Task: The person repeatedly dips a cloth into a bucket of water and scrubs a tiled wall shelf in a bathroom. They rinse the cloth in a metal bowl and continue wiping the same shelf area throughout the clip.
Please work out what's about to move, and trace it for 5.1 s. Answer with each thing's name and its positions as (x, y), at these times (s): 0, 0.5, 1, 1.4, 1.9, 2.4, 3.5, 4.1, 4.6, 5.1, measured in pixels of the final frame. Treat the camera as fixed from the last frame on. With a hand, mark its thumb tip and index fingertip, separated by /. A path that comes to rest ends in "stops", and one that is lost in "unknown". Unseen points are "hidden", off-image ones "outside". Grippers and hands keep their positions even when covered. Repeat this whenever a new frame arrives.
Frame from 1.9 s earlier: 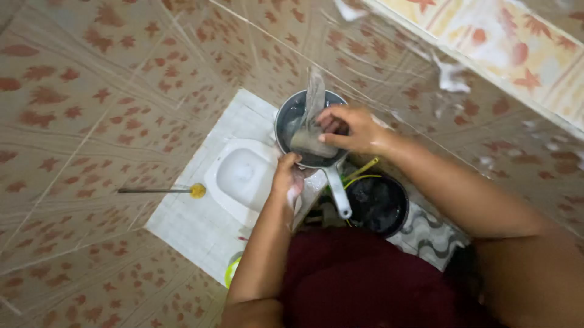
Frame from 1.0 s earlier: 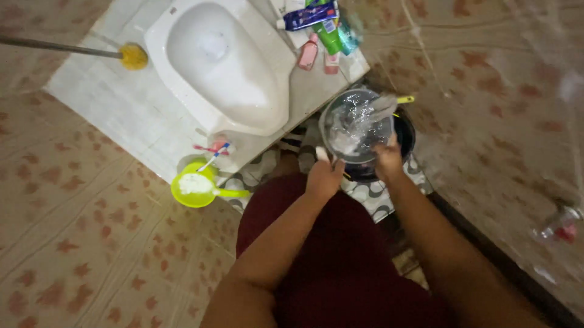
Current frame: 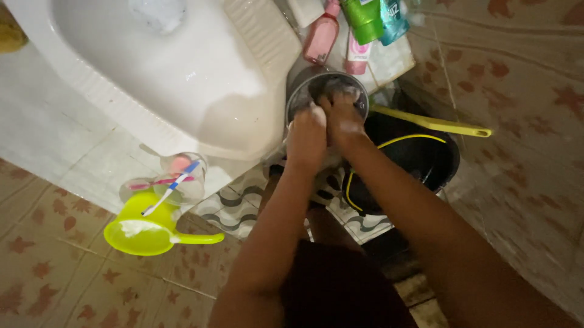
grey cleaning cloth: (330, 95) (325, 117) (567, 129) outside outside outside outside hidden hidden hidden
left hand: (320, 123)/(318, 115) (321, 125)/(320, 111) outside unknown
right hand: (325, 126)/(321, 111) (329, 122)/(329, 112) outside/(510, 100) unknown

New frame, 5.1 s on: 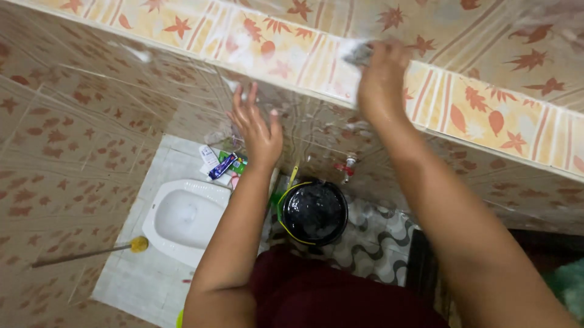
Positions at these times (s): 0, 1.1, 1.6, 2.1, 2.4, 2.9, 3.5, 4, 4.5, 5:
grey cleaning cloth: (360, 56) (285, 20) (268, 38) (307, 126) (271, 203) (257, 217) (241, 237) (253, 197) outside outside
left hand: (275, 111)/(257, 85) (270, 172)/(249, 156) (269, 178)/(248, 161) (257, 207)/(237, 191) (241, 253)/(227, 238) (231, 258)/(222, 244) (237, 245)/(233, 235) (293, 228)/(288, 206) (518, 210)/(562, 182) (539, 132)/(572, 96)
right hand: (367, 68)/(372, 42) (302, 27)/(305, 4) (274, 40)/(273, 36) (325, 135)/(311, 135) (282, 207)/(270, 206) (255, 225)/(256, 222) (248, 237)/(249, 231) (284, 189)/(263, 190) outside outside

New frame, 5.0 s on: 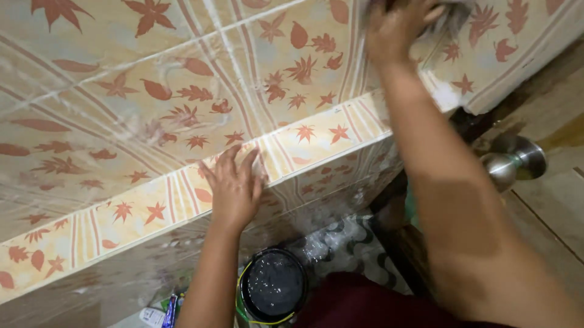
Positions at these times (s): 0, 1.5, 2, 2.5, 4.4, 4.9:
grey cleaning cloth: (443, 16) hidden (177, 151) hidden hidden hidden
left hand: (262, 179)/(253, 152) (178, 207)/(161, 188) (182, 207)/(160, 186) (189, 206)/(169, 183) (76, 259)/(50, 251) (96, 266)/(54, 261)

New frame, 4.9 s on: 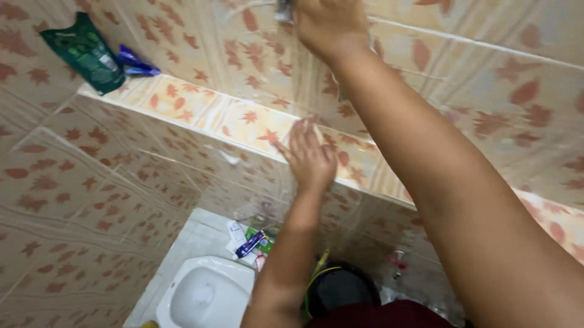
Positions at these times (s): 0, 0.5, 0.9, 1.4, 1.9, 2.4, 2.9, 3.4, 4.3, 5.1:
grey cleaning cloth: hidden (212, 37) (317, 71) (538, 109) (391, 76) (264, 68) (260, 104) (399, 129) outside (478, 157)
left hand: (325, 146)/(309, 121) (322, 146)/(306, 122) (318, 134)/(298, 108) (304, 123)/(290, 94) (306, 124)/(287, 95) (332, 147)/(291, 128) (319, 150)/(282, 123) (291, 142)/(259, 116) (465, 206)/(461, 169) (390, 223)/(369, 194)

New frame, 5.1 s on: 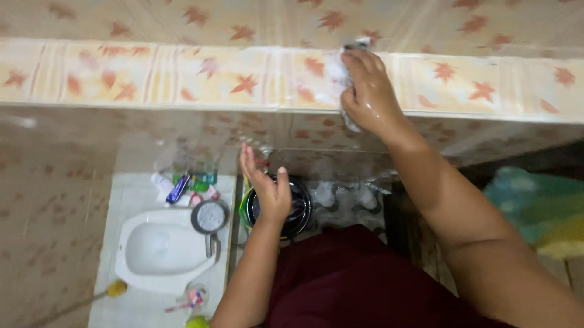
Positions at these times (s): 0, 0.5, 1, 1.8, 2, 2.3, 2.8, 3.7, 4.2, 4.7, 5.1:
grey cleaning cloth: (349, 80) hidden hidden (248, 224) (225, 235) (216, 277) (232, 249) (229, 258) (382, 205) (559, 114) outside
left hand: (280, 170)/(248, 147) (225, 230)/(185, 222) (177, 311)/(139, 312) (232, 259)/(224, 244) (225, 262)/(214, 246) (219, 282)/(213, 274) (228, 256)/(225, 249) (230, 269)/(230, 254) (352, 273)/(347, 240) (524, 161)/(528, 140) (549, 149)/(556, 127)

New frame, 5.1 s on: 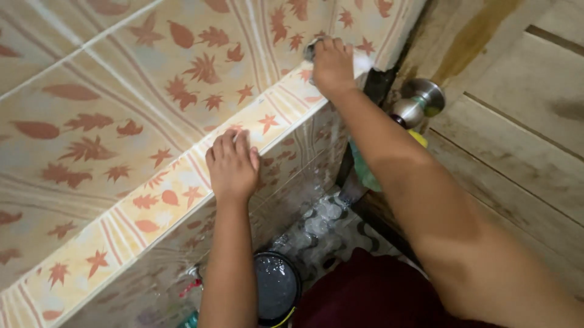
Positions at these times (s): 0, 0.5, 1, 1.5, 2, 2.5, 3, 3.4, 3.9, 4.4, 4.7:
grey cleaning cloth: (315, 49) (338, 47) (326, 45) (288, 75) (260, 139) (270, 118) (332, 114) (344, 120) (327, 156) (328, 165) (330, 140)
left hand: (253, 149)/(242, 132) (251, 145)/(239, 128) (249, 148)/(237, 130) (254, 147)/(242, 129) (253, 150)/(236, 122) (254, 153)/(241, 125) (264, 152)/(246, 128) (265, 152)/(247, 127) (269, 150)/(251, 127) (271, 152)/(253, 127) (267, 152)/(244, 127)
right hand: (319, 61)/(319, 47) (334, 66)/(342, 48) (320, 59)/(326, 52) (290, 88)/(293, 66) (270, 139)/(262, 131) (277, 128)/(277, 119) (320, 125)/(332, 116) (334, 131)/(347, 120) (319, 162)/(328, 158) (328, 160)/(329, 156) (324, 144)/(332, 138)

